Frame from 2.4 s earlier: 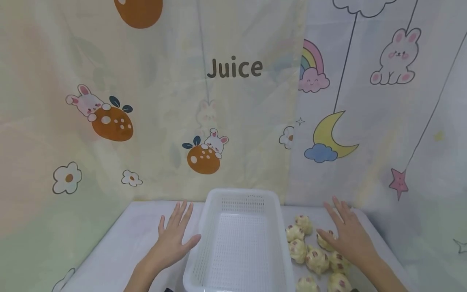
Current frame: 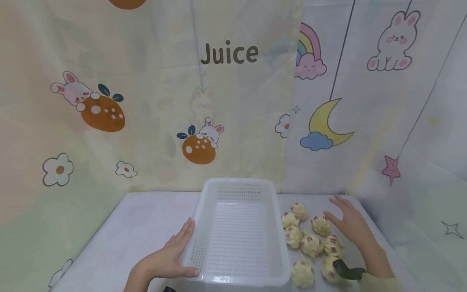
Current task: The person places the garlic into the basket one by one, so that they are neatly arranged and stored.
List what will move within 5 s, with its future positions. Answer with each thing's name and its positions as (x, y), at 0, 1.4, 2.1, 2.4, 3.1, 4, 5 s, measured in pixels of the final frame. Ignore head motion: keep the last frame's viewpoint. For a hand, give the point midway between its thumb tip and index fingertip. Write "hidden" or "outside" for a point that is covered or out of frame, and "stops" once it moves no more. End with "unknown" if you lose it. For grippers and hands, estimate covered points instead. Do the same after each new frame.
left hand: (197, 247) (195, 229) (200, 224) stops
right hand: (329, 209) (325, 219) (322, 221) (322, 222) (320, 225) (321, 222) (314, 225)

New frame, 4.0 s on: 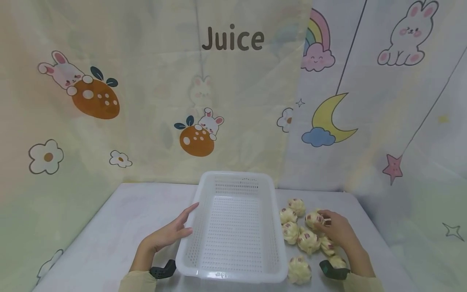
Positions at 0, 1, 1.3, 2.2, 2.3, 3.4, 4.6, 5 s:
garlic bulb with purple marks: (315, 221) (314, 223) (314, 222) (315, 223) (315, 223) (315, 223) (311, 209) (306, 207)
right hand: (320, 220) (312, 223) (311, 221) (314, 222) (314, 223) (318, 222) (315, 209) (310, 208)

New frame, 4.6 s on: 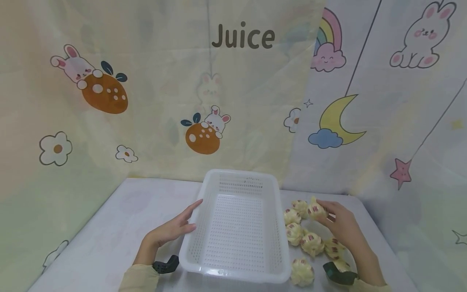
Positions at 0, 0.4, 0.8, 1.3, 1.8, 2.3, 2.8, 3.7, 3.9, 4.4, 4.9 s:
garlic bulb with purple marks: (316, 211) (311, 209) (301, 209) (288, 210) (273, 200) (252, 178) (235, 174) (230, 189) (229, 192) (227, 196) (224, 199)
right hand: (320, 211) (315, 210) (305, 212) (292, 213) (275, 201) (254, 179) (238, 175) (233, 189) (231, 192) (230, 197) (228, 201)

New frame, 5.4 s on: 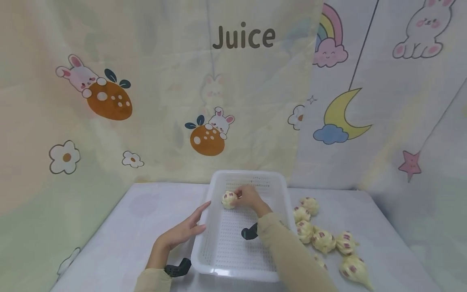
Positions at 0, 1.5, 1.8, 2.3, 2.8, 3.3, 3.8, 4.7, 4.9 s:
right hand: (234, 201) (234, 192) (230, 185) (230, 183) (229, 179) (252, 164) (303, 180) (314, 199) (314, 201)

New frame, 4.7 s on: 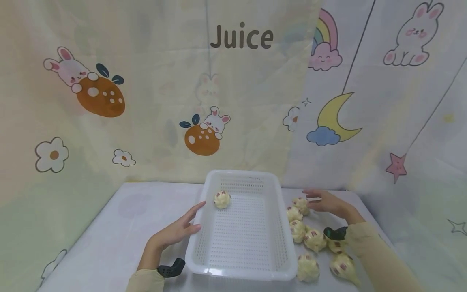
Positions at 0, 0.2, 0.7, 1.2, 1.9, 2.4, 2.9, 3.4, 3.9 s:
garlic bulb with purple marks: (301, 205) (301, 205) (301, 204) (300, 203) (306, 203) (302, 195) (299, 179) (295, 172) (273, 173)
right hand: (307, 199) (307, 201) (303, 204) (303, 205) (309, 204) (306, 196) (303, 180) (299, 173) (278, 174)

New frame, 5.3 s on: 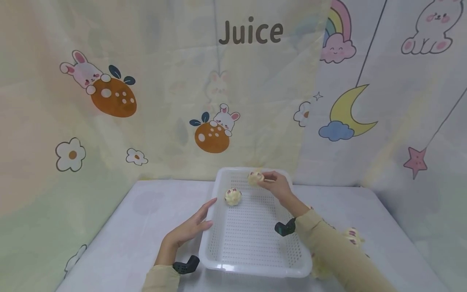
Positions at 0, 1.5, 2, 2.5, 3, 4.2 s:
garlic bulb with purple marks: (256, 178) (250, 198) stops
right hand: (262, 180) (254, 197) (254, 197) (255, 193) (270, 187) (355, 207)

